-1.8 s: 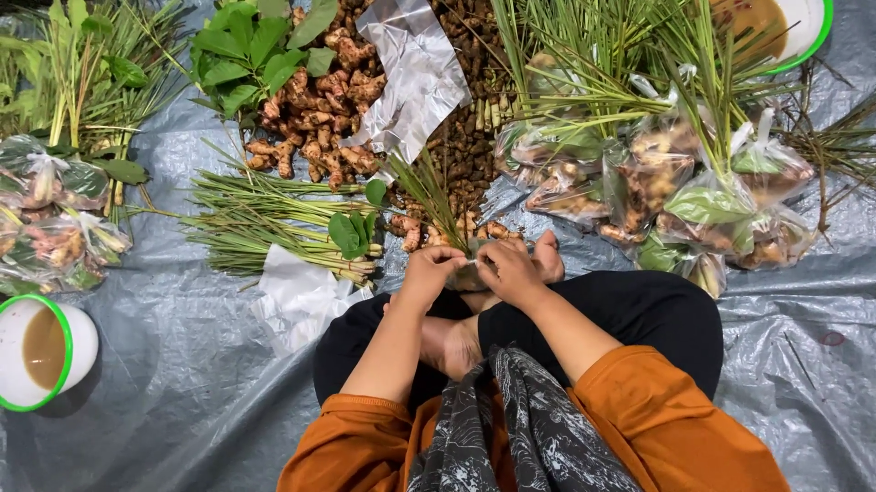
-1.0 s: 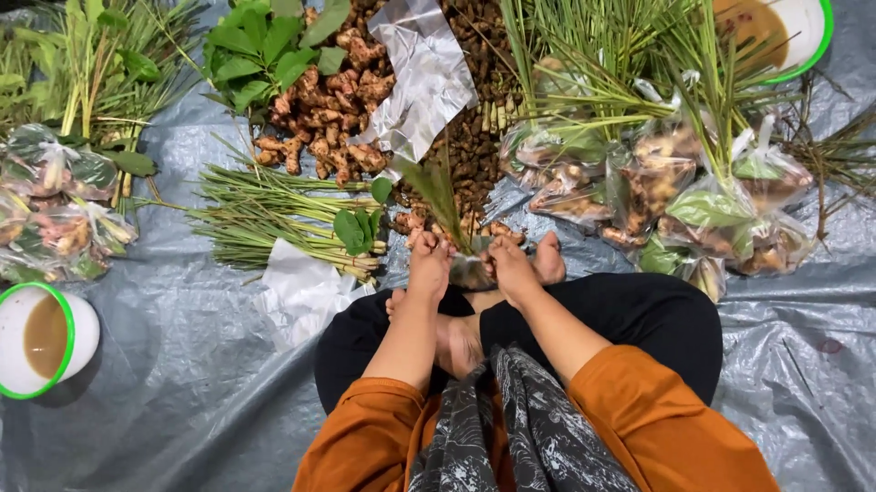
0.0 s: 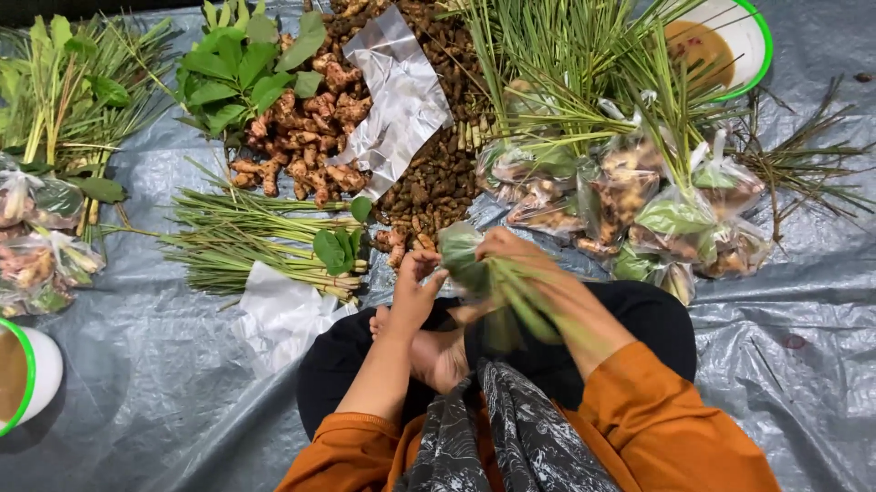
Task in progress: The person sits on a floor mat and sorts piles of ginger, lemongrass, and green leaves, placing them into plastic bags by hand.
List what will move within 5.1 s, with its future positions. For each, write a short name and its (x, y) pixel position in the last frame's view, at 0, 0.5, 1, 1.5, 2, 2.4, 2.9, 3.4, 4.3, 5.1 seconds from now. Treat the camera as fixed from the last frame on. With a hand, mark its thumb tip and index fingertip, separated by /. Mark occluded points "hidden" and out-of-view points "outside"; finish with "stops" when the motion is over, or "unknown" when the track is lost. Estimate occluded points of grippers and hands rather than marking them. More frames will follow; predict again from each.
filled plastic bag with lemongrass stalks and leaves: (468, 260) (494, 192) (491, 200) (485, 208) stops
clear plastic bag: (283, 317) (283, 317) (283, 317) (283, 317) (283, 317) (291, 304) (301, 309) (297, 299) (227, 318) (352, 299)
flat clear plastic bag: hidden hidden hidden hidden hidden hidden hidden hidden (251, 310) (436, 233)
left hand: (447, 270)/(437, 260) (455, 280)/(454, 277) (458, 284)/(459, 281) (387, 283)/(384, 279) (279, 325)/(253, 360) (297, 322)/(294, 326) (296, 303)/(293, 305) (297, 304)/(255, 289) (212, 334)/(201, 335) (332, 283)/(323, 286)
right hand: (478, 259)/(474, 251) (505, 182)/(504, 176) (521, 189)/(538, 187) (474, 291)/(466, 297) (428, 335)/(429, 330) (423, 338)/(426, 333) (420, 344)/(422, 335) (429, 345)/(426, 335) (426, 338)/(424, 330) (422, 257)/(444, 260)

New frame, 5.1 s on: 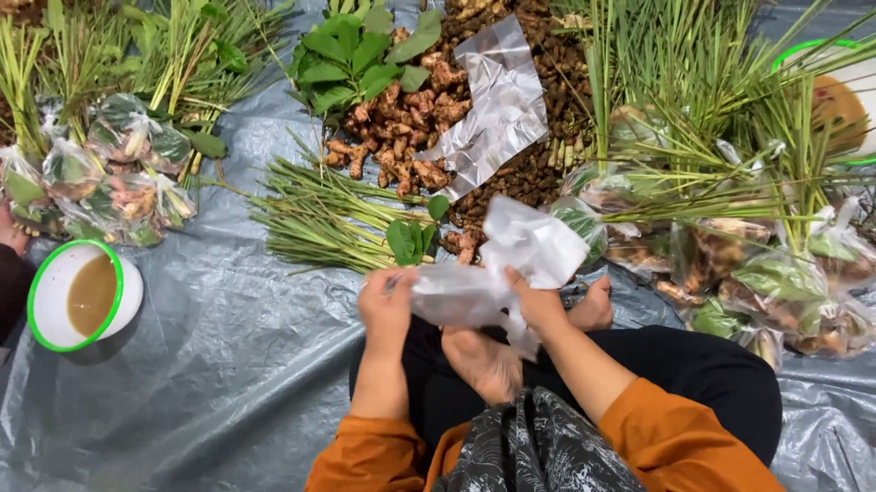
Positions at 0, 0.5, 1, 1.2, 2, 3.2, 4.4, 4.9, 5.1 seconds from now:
clear plastic bag: (452, 295) (375, 313) (437, 345) (490, 329) (489, 297) (501, 325) (488, 306) (474, 300) (468, 307)
flat clear plastic bag: (534, 246) (415, 184) (405, 224) stops
left hand: (417, 273)/(408, 274) (341, 323)/(337, 330) (450, 334)/(437, 306) (445, 323)/(431, 305) (427, 293)/(408, 283) (507, 320)/(497, 328) (451, 292)/(447, 301) (398, 280)/(404, 286) (419, 281)/(421, 287)
right hand: (503, 265)/(518, 273) (420, 215)/(435, 201) (475, 342)/(465, 335) (524, 291)/(522, 285) (510, 298)/(517, 301) (497, 305)/(504, 314) (513, 308)/(529, 324) (525, 292)/(538, 289) (498, 313)/(509, 274)

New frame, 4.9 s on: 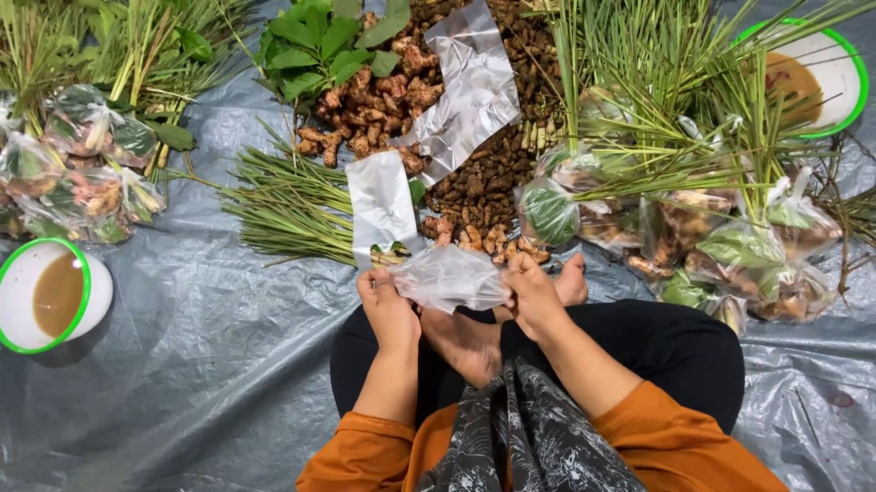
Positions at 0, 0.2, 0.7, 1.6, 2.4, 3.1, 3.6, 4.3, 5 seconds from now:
clear plastic bag: (450, 279) (445, 286) (483, 286) (478, 285) (463, 294) (461, 293) (410, 264) (372, 281) (387, 274)
pinkish ginger piece: (438, 228) (438, 228) (438, 228) (438, 228) (438, 228) (438, 228) (438, 228) (438, 228) (496, 183)
left hand: (376, 268)/(382, 274) (397, 268)/(399, 274) (444, 291)/(431, 276) (450, 305)/(442, 295) (420, 281)/(422, 268) (438, 291)/(427, 277) (397, 253)/(372, 252) (360, 283)/(373, 276) (365, 276)/(383, 265)
right hand: (502, 275)/(514, 272) (476, 296)/(485, 257) (513, 268)/(518, 253) (518, 273)/(513, 263) (497, 287)/(499, 282) (500, 284)/(486, 269) (524, 256)/(527, 238) (447, 251)/(444, 229) (496, 215)/(503, 202)

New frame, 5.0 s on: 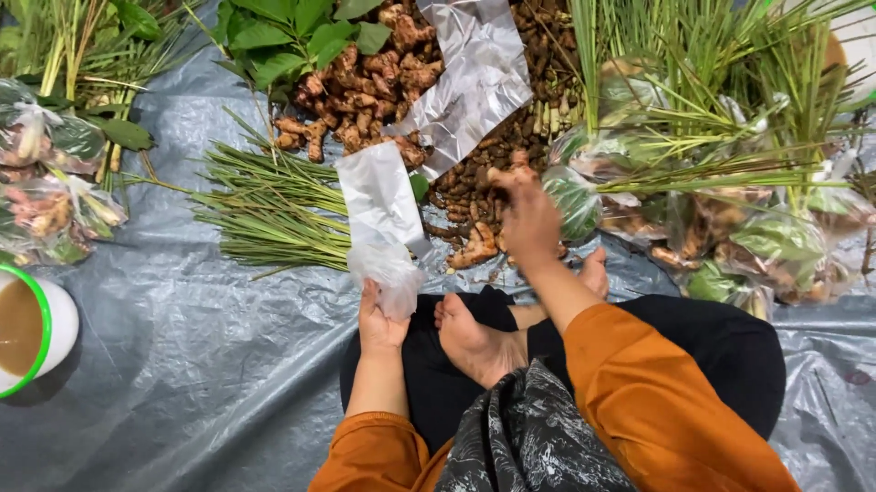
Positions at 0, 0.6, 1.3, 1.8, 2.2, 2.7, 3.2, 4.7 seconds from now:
clear plastic bag: (386, 276) (404, 265) (523, 313) (504, 331) (515, 335) (486, 366) (487, 371) (487, 375)
tan knobby ginger piece: (475, 249) (533, 226) (603, 291) (519, 333) (527, 337) (489, 364) (490, 368) (491, 374)
pinkish ginger piece: (512, 175) (532, 176) stops
handful of small ginger pieces: (536, 244) (536, 244) (536, 244) (536, 244) (536, 244) (536, 244) (534, 248) (507, 215)
left hand: (363, 281)/(380, 265) (377, 266)/(390, 261) (502, 286)/(469, 277) (499, 329)/(481, 314) (491, 334)/(482, 317) (442, 359)/(450, 345) stops
right hand: (500, 204)/(507, 188) (522, 229)/(528, 212) (593, 303)/(591, 274) (517, 329)/(510, 303) (533, 330)/(547, 322) (550, 249)/(557, 251) (540, 258)/(558, 240) (508, 211)/(496, 190)

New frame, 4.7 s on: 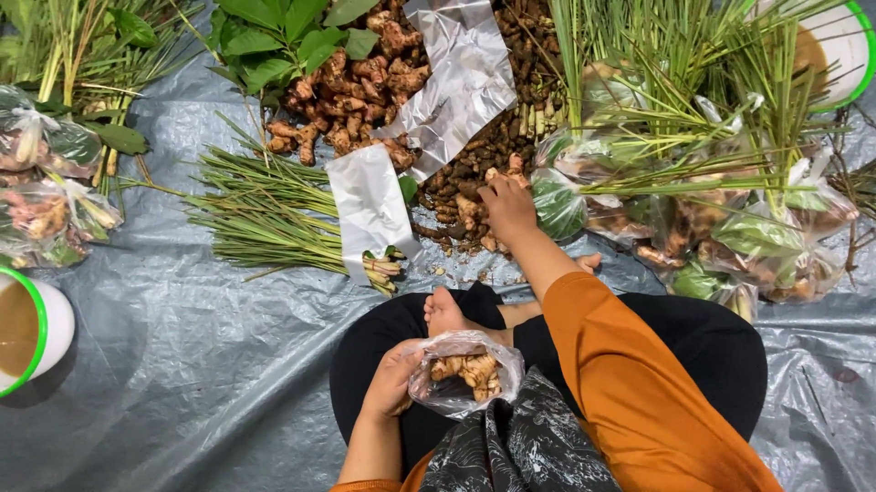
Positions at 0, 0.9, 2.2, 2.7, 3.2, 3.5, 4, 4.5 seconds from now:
clear plastic bag: (464, 373) (466, 370) (497, 269) (491, 256) stops
tan knobby ginger piece: (467, 372) (468, 370) (500, 267) (500, 258) (500, 258) (500, 258) (500, 258) hidden
left hand: (418, 352)/(432, 347) (417, 349)/(432, 345) (344, 362)/(337, 350) (434, 300)/(458, 301) (478, 339)/(475, 341) (474, 313)/(471, 316) (469, 283)/(482, 288) (325, 310)/(310, 304)
right hand: (493, 211)/(481, 190) (515, 216)/(523, 197) (532, 256)/(534, 225) (473, 200)/(461, 184) (401, 163)/(389, 160) (414, 244)/(401, 243) (582, 316)/(575, 301) (470, 265)/(467, 256)

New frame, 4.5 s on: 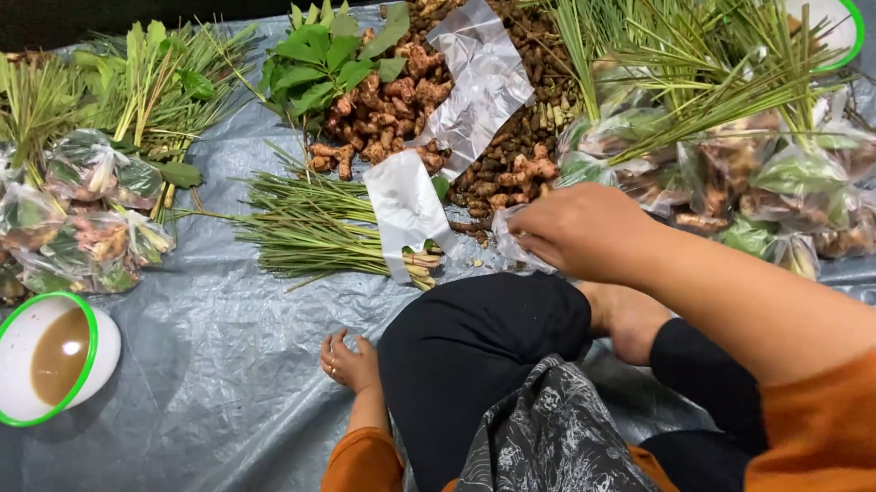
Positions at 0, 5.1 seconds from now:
right hand: (524, 236)/(518, 229) (493, 14)/(492, 10)

